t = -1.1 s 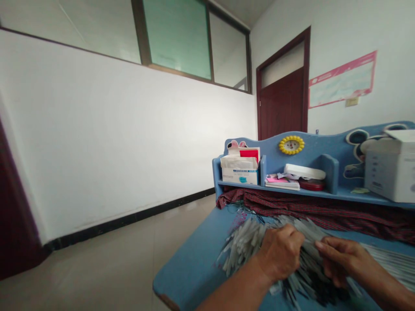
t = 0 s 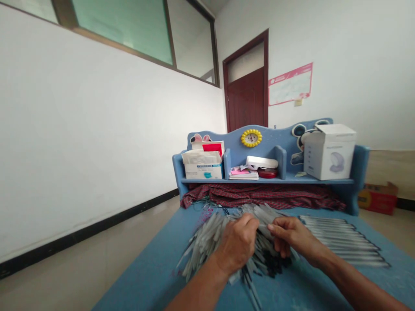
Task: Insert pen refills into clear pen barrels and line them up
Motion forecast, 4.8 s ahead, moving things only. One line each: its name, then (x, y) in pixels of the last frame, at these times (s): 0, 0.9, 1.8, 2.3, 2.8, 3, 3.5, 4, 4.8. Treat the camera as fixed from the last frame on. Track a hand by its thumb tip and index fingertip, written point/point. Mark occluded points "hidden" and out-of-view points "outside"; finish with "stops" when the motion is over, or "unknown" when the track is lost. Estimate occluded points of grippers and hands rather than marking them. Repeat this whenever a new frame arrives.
clear pen barrel: (263, 225) (271, 209) (273, 212) (276, 214) (273, 215) (273, 215) (262, 214) stops
left hand: (253, 228)/(258, 232) (256, 220)/(261, 216) (241, 221)/(245, 225) (228, 221)/(232, 228) (232, 224)/(240, 228) (236, 221)/(239, 223) (236, 202)/(234, 204) (234, 202)/(231, 202) (238, 205)/(235, 207)
right hand: (264, 226)/(276, 239) (284, 209)/(294, 219) (294, 213)/(302, 221) (293, 214)/(301, 224) (291, 214)/(300, 223) (291, 214)/(299, 224) (280, 215)/(286, 225) (275, 215)/(281, 227) (275, 215)/(281, 229)

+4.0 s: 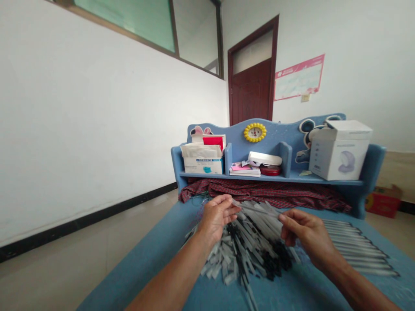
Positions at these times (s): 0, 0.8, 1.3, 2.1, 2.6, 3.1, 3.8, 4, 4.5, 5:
clear pen barrel: (261, 213) (260, 214) (259, 216) (260, 227) (257, 225) (255, 225) (322, 220) (323, 220) (323, 222) hidden
left hand: (234, 199)/(231, 199) (238, 202)/(235, 204) (238, 205)/(237, 207) (252, 216)/(248, 217) (251, 213)/(246, 217) (249, 211)/(246, 217) (251, 212)/(250, 213) (250, 212)/(250, 213) (242, 206)/(241, 208) (237, 209)/(238, 211)
right hand: (277, 215)/(283, 229) (277, 216)/(283, 231) (274, 219)/(279, 232) (264, 230)/(272, 246) (263, 230)/(270, 244) unknown

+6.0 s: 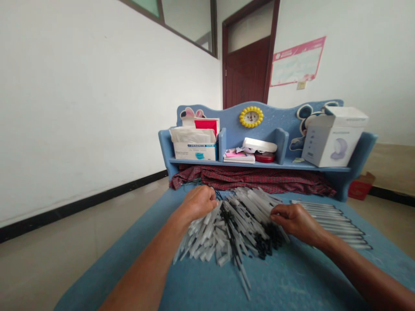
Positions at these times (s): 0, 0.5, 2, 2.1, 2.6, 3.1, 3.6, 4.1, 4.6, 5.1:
clear pen barrel: hidden hidden hidden hidden (233, 200) (233, 190) (223, 184) (228, 188) stops
left hand: (215, 204)/(213, 207) (212, 209)/(210, 213) (217, 213)/(215, 215) (217, 213)/(215, 216) (238, 207)/(237, 201) (232, 196)/(233, 196) (221, 190)/(224, 189) (226, 194)/(225, 197) stops
right hand: (272, 216)/(272, 223) (273, 217)/(272, 225) (257, 225)/(252, 226) (259, 222)/(253, 222) (267, 211)/(262, 209) (259, 207)/(256, 205) (241, 195)/(240, 201) (251, 216)/(246, 218) (250, 216)/(245, 219) (246, 210)/(247, 211)

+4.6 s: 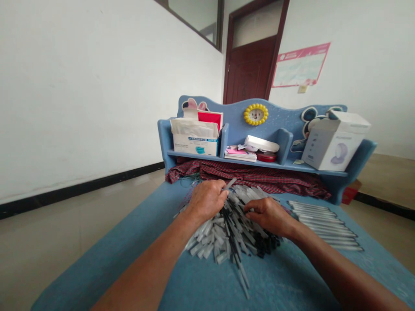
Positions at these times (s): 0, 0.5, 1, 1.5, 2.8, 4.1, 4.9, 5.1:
clear pen barrel: (229, 185) (228, 185) (227, 185) (230, 186) (236, 193) (237, 194) (245, 202) (246, 204)
thin black pen refill: hidden hidden (249, 192) (264, 178) hidden hidden hidden hidden
black pen tip: hidden hidden hidden hidden hidden (256, 206) (258, 195) (258, 197)
left hand: (226, 191)/(224, 195) (226, 191)/(224, 194) (224, 191)/(224, 193) (225, 193)/(226, 194) (237, 199)/(238, 200) (236, 201)/(237, 204) (242, 210)/(241, 215) (241, 212)/(240, 215)
right hand: (250, 214)/(245, 216) (246, 207)/(246, 209) (262, 188)/(261, 193) (285, 171)/(285, 176) (249, 213)/(250, 222) (253, 209)/(257, 213) (261, 197)/(261, 194) (261, 198)/(260, 195)

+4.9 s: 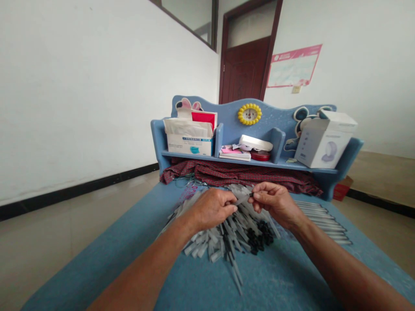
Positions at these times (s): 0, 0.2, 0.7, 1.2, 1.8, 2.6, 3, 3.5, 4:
clear pen barrel: (239, 201) (239, 203) (239, 207) (239, 210) (239, 210) (240, 209) (240, 209) (241, 209) (245, 204)
left hand: (235, 209)/(234, 214) (235, 211)/(234, 214) (235, 215)/(234, 219) (233, 217)/(232, 222) (232, 217)/(230, 221) (233, 217)/(230, 221) (234, 217)/(230, 221) (234, 215)/(230, 217) (237, 209)/(236, 210)
right hand: (254, 196)/(254, 193) (254, 197)/(253, 194) (252, 201)/(251, 201) (249, 208)/(250, 209) (249, 208)/(252, 210) (250, 199)/(253, 216) (247, 207)/(254, 217) (248, 201)/(256, 218) (248, 199)/(261, 219)

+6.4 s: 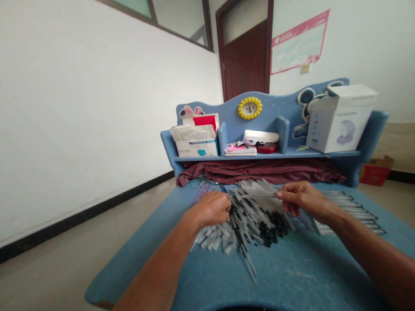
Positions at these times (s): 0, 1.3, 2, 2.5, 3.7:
clear pen barrel: (259, 196) (253, 192) (248, 193) (250, 197) (317, 196)
left hand: (223, 217)/(225, 222) (229, 184)/(228, 180) (231, 186)/(229, 186) (235, 187)/(231, 189) (245, 191)/(245, 195)
right hand: (274, 194)/(285, 203) (266, 194)/(272, 204) (260, 202)/(267, 207) (262, 204)/(261, 211) (335, 203)/(327, 203)

